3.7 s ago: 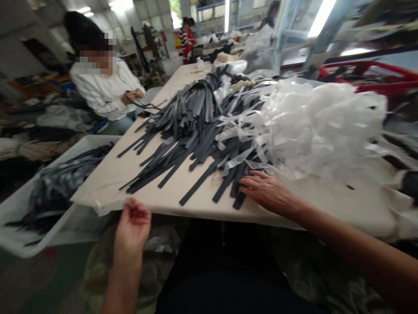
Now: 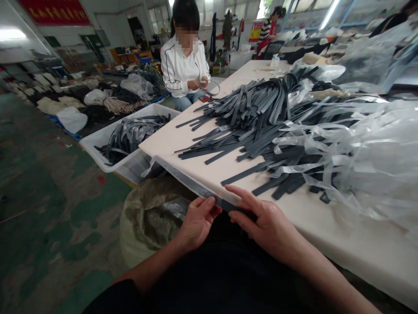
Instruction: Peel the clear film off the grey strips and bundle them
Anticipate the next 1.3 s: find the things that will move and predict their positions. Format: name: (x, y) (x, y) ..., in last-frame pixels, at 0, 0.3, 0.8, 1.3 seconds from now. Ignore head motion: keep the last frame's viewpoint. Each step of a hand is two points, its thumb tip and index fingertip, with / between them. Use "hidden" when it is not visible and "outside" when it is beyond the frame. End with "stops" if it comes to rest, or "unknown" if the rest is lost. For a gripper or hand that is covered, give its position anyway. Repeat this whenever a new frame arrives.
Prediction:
grey fabric strip: (223, 204) (239, 219) (254, 228) (237, 215)
clear plastic film sleeve: (180, 175) (198, 191) (220, 199) (231, 208)
left hand: (211, 197)/(212, 196) (221, 206)/(222, 205) (221, 199)/(223, 200) (226, 205)/(233, 208)
right hand: (238, 213)/(227, 191) (257, 228)/(242, 206) (300, 267)/(279, 258) (242, 225)/(234, 224)

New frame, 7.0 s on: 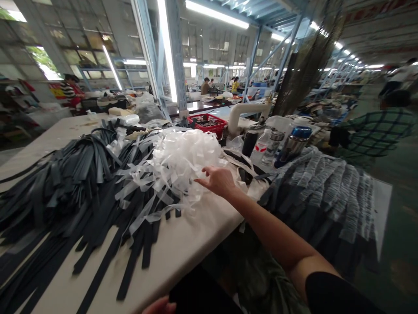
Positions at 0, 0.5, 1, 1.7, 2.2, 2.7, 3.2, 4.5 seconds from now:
grey fabric strip: (107, 260) (107, 260) (107, 260) (107, 260) (107, 260) (107, 260) outside outside
clear plastic film sleeve: hidden (198, 177) (151, 189) (82, 226) (92, 231) (16, 298) hidden outside
right hand: (197, 180)/(203, 174) (196, 167)/(198, 173) (145, 182)/(152, 184) (39, 210)/(79, 207) (64, 197)/(90, 192) (31, 245)/(23, 246) (75, 308)/(80, 312) outside

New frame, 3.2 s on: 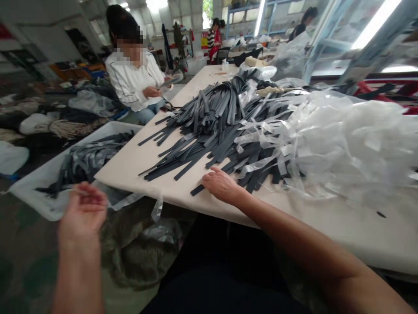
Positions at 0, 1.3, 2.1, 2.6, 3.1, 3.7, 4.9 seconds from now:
grey fabric strip: (199, 188) (179, 190) (179, 200) (159, 196) (142, 224) (211, 239) (218, 229)
clear plastic film sleeve: (131, 199) (151, 190) (159, 198) (117, 193) (80, 200) (194, 224) (204, 223)
left hand: (76, 199)/(86, 191) (154, 188)/(154, 185) (162, 193)/(166, 194) (138, 197)/(143, 192) (98, 207)/(103, 203) (192, 221)/(196, 218) (207, 223)/(209, 222)
right hand: (207, 185)/(206, 189) (182, 193)/(182, 195) (180, 203)/(178, 198) (180, 198)/(172, 185) (183, 241)/(158, 221) (233, 243)/(217, 225) (226, 235)/(218, 219)

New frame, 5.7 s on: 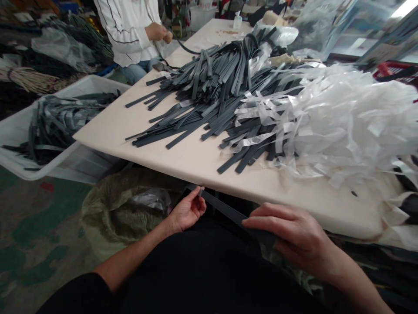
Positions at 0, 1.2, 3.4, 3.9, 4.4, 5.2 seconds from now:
grey fabric strip: (225, 210) (188, 225) (286, 242) outside outside outside
clear plastic film sleeve: (197, 189) (167, 218) (278, 260) outside outside outside
left hand: (197, 189)/(199, 189) (121, 192)/(122, 186) unknown
right hand: (262, 228)/(242, 225) (216, 226)/(209, 231) (340, 299)/(333, 263) unknown

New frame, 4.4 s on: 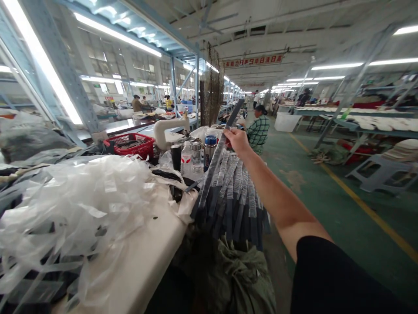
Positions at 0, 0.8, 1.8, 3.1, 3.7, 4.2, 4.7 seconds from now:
grey fabric strip: (216, 157) (209, 182) (208, 187) hidden hidden hidden hidden
clear plastic film sleeve: (211, 172) (210, 180) (210, 182) hidden hidden hidden hidden
right hand: (222, 128)/(222, 136) (213, 169)/(212, 166) (214, 168)/(217, 162) (220, 169)/(226, 160) outside outside unknown

